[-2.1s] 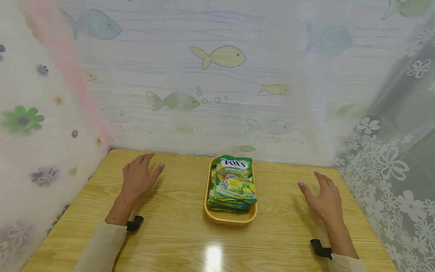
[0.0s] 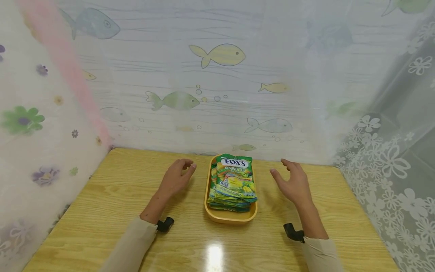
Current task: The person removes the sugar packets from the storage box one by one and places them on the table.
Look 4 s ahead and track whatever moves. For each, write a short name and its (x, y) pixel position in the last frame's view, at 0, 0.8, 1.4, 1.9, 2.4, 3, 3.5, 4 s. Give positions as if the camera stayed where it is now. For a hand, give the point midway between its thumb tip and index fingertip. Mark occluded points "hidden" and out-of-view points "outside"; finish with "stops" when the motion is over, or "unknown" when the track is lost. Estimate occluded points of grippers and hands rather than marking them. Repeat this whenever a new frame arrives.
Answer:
left hand: (192, 164) (202, 163) (208, 162) (209, 163) stops
right hand: (275, 165) (263, 165) (253, 165) (248, 167) (246, 168) (245, 174) (249, 170) (250, 166)

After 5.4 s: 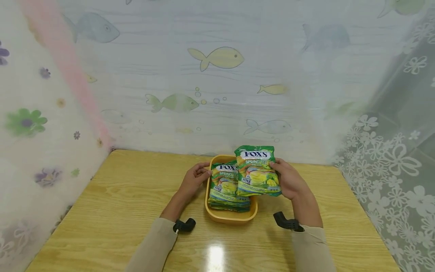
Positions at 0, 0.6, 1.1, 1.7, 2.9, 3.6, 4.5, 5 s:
green Fox's candy packet: (258, 171) (265, 172) (275, 176) (284, 179) (279, 184) stops
right hand: (267, 159) (273, 161) (283, 164) (290, 166) (287, 173) (290, 174) (290, 164) (281, 162)

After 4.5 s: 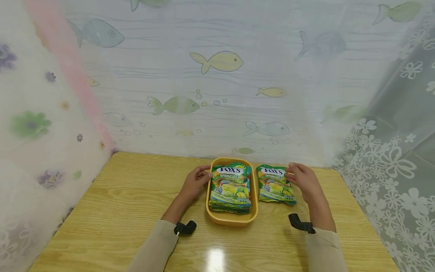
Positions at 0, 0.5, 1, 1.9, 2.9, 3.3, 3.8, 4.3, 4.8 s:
right hand: (288, 163) (279, 161) (268, 162) (254, 165) (247, 169) (248, 172) (244, 175) (242, 176) (240, 177)

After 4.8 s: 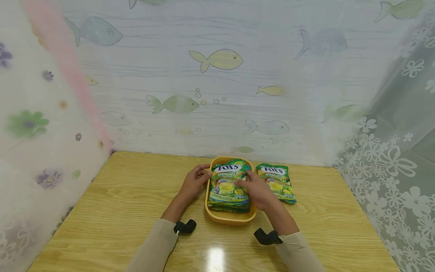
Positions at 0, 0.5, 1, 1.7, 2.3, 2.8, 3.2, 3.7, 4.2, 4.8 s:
green Fox's candy packet: (229, 184) (228, 183) (229, 184) (233, 181) (239, 178) (245, 175) (251, 173) (262, 169) (267, 170) (279, 170)
right hand: (239, 176) (238, 178) (239, 179) (243, 176) (248, 173) (250, 170) (254, 168) (265, 164) (271, 164) (287, 165)

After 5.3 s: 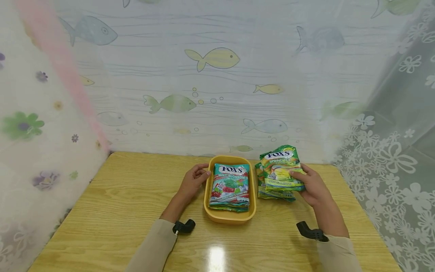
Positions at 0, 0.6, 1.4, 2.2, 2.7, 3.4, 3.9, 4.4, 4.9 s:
green Fox's candy packet: (282, 169) (288, 170) (302, 171) (311, 174) (311, 177) (309, 179) (309, 182) stops
right hand: (291, 165) (297, 167) (310, 168) (321, 172) (321, 174) (321, 178) (325, 181) (329, 177) (323, 169)

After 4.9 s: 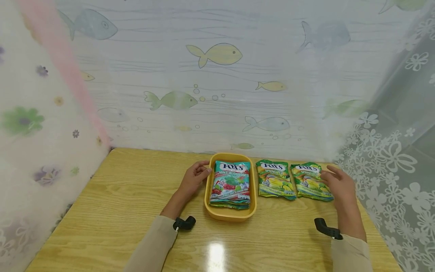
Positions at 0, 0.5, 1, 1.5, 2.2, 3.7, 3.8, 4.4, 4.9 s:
right hand: (323, 168) (313, 163) (299, 161) (283, 163) (264, 166) (233, 181) (233, 180) (232, 175) (233, 173)

